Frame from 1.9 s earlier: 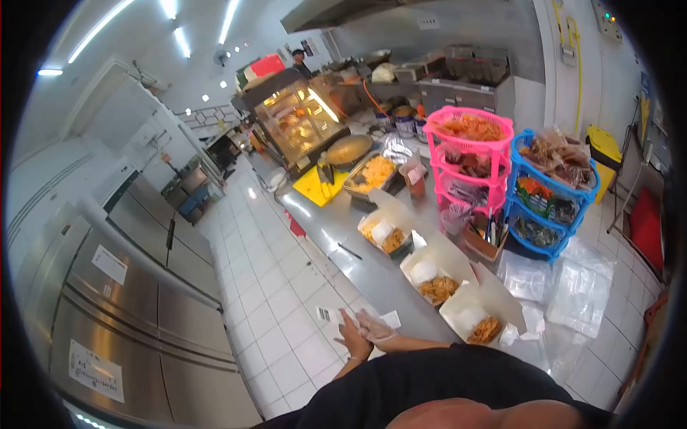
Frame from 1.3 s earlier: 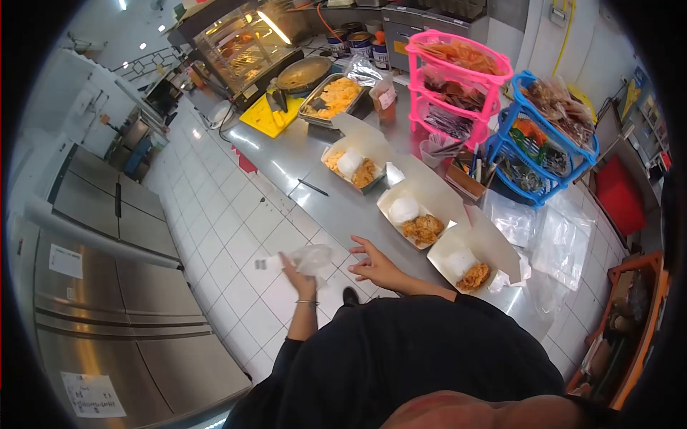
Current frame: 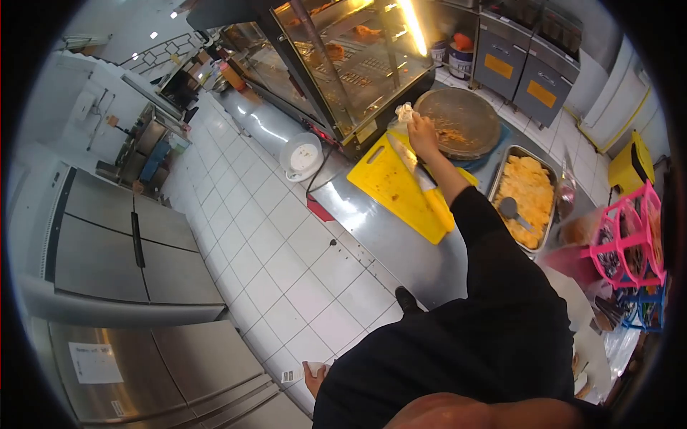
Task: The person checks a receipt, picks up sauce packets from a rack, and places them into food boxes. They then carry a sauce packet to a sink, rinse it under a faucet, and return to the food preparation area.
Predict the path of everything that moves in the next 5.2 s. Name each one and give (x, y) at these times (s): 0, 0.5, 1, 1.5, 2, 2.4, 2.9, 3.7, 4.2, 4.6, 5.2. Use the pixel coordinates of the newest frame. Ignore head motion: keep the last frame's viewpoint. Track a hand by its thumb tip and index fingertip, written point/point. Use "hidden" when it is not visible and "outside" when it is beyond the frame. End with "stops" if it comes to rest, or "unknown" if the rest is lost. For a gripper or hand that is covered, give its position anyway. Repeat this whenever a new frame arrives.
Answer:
long white paper receipt: (311, 370) (300, 357) (312, 315) (467, 427) hidden hidden (603, 399) (605, 398) (584, 408) outside outside
left hand: (318, 366)/(309, 362) (306, 354)/(290, 348) (314, 337)/(311, 295) outside/(469, 424) unknown
right hand: (409, 123)/(411, 121) (404, 112)/(405, 104) (375, 294)/(363, 275) outside/(461, 422) outside unknown

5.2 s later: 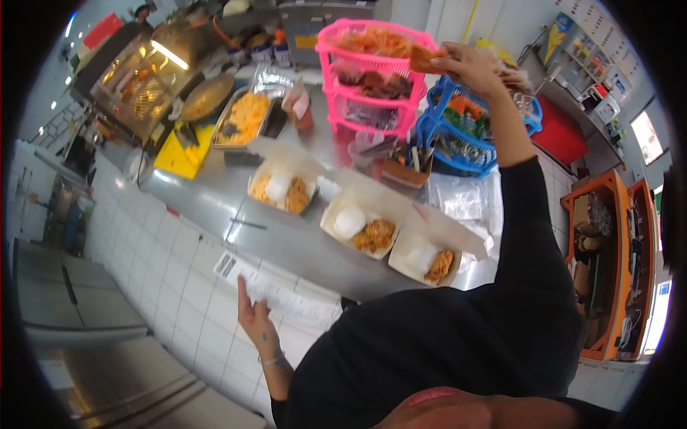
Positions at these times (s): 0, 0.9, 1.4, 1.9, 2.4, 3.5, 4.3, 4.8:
long white paper receipt: (274, 297) (289, 280) (290, 250) (242, 270) (246, 269) (242, 278) (226, 278) (266, 257)
orange sauce packet: (426, 60) (354, 233) (308, 268) (301, 238) (279, 225) (312, 237) stops
green sauce packet: hidden hidden (327, 253) hidden hidden (310, 229) (307, 186) (307, 186)
left hand: (264, 305)/(243, 279) (282, 279)/(272, 259) (290, 271)/(287, 267) (244, 278)/(238, 260) (240, 292)/(229, 253) (233, 298)/(216, 257) (228, 301)/(201, 258) (265, 284)/(233, 232)
right hand: (432, 61)/(438, 65) (351, 229)/(353, 220) (300, 271)/(308, 270) (335, 268)/(324, 253) (293, 241)/(281, 224) (296, 239)/(291, 233) (260, 255)/(255, 258) (310, 277)/(312, 276)

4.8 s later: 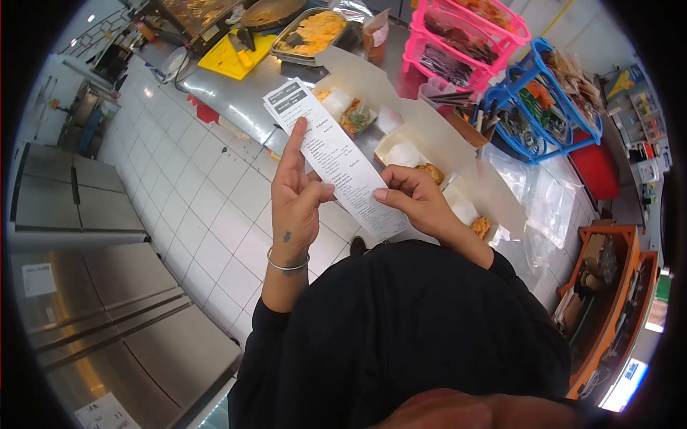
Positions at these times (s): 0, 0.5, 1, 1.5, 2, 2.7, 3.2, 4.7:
long white paper receipt: (335, 159) (415, 167) (454, 167) (433, 163) (428, 160) (416, 161) (365, 170) (354, 164)
green sauce packet: hidden hidden hidden hidden hidden (523, 148) hidden (446, 155)
left hand: (326, 188)/(303, 121) (417, 204)/(388, 117) (453, 208)/(433, 130) (430, 196)/(399, 122) (429, 197)/(393, 122) (413, 197)/(377, 126) (368, 205)/(326, 143) (355, 192)/(310, 134)
right hand: (376, 195)/(376, 195) (446, 203)/(441, 205) (468, 198)/(460, 196) (521, 147)/(518, 138) (522, 134)/(524, 134) (528, 141)/(532, 138) (495, 18)/(495, 13) (440, 157)/(440, 153)

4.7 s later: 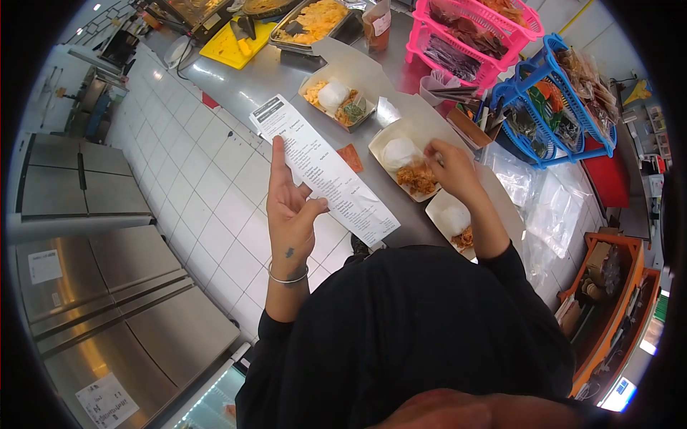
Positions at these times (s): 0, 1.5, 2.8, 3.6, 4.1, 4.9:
long white paper receipt: (325, 172) (326, 170) (362, 162) (417, 161) (421, 159) (438, 180)
green sauce packet: (438, 158) (394, 114) (402, 128) stops
left hand: (324, 202)/(282, 140) (326, 204)/(280, 139) (366, 200)/(324, 125) (420, 192)/(387, 113) (426, 191)/(394, 111) (432, 221)/(429, 142)
right hand: (432, 159)/(431, 154) (399, 135)/(396, 127) (419, 197)/(406, 199) (449, 210)/(449, 212) stops

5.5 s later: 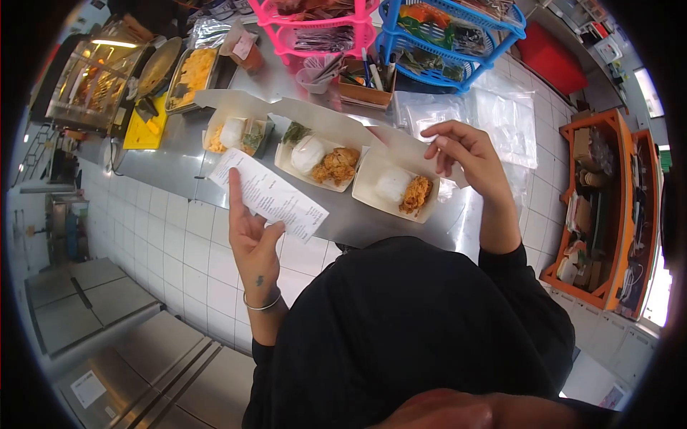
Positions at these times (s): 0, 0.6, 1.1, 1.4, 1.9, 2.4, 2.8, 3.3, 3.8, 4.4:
long white paper receipt: (269, 195) (289, 182) (287, 181) (287, 180) (266, 177) (212, 173) (204, 173) (187, 257) (192, 323) (187, 312)
orange sauce packet: hidden hidden hidden hidden hidden hidden hidden hidden outside (233, 129)
left hand: (282, 227)/(239, 170) (303, 217)/(257, 156) (302, 214)/(255, 152) (302, 213)/(254, 151) (282, 211)/(229, 150) (236, 205)/(173, 152) (230, 207)/(167, 156) (208, 276)/(158, 256) (205, 334)/(174, 327) (204, 320)/(176, 313)
right hand: (441, 143)/(426, 137) (420, 213)/(413, 209) (419, 212)/(413, 208) (418, 212)/(413, 208) (415, 217)/(409, 208) (411, 213)/(407, 207) (407, 211)/(400, 203) outside outside (221, 111)/(223, 106)

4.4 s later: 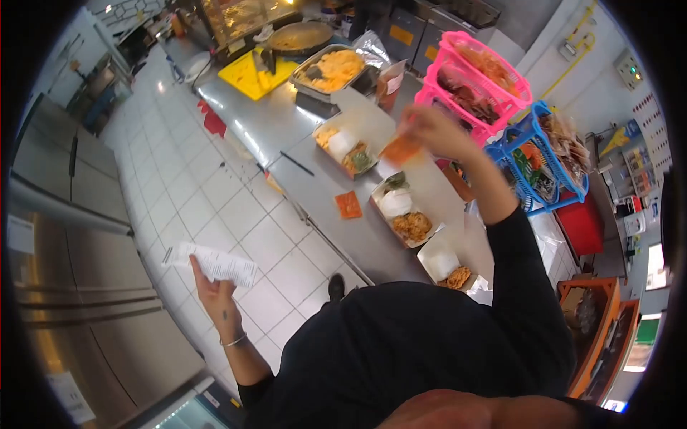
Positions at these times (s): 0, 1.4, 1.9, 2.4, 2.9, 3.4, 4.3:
long white paper receipt: (213, 264) (221, 247) (233, 272) (251, 338) (218, 307) (393, 122) (389, 132)
orange sauce packet: (349, 205) (344, 204) (343, 204) (339, 194) (335, 191) (407, 229) (450, 206)
orange sauce packet: (400, 149) (344, 201) (344, 204) (341, 195) (371, 210) (409, 229) (452, 202)
left hand: (229, 283)/(197, 255) (227, 264)/(200, 235) (238, 287)/(212, 259) (267, 352)/(241, 328) (214, 304)/(208, 285) (385, 128)/(400, 91) (387, 116)/(401, 110)
right hand: (403, 130)/(406, 127) (352, 223)/(348, 204) (354, 217)/(354, 205) (341, 207)/(346, 197) (337, 201)/(339, 198) (409, 241)/(412, 232) (452, 206)/(452, 198)

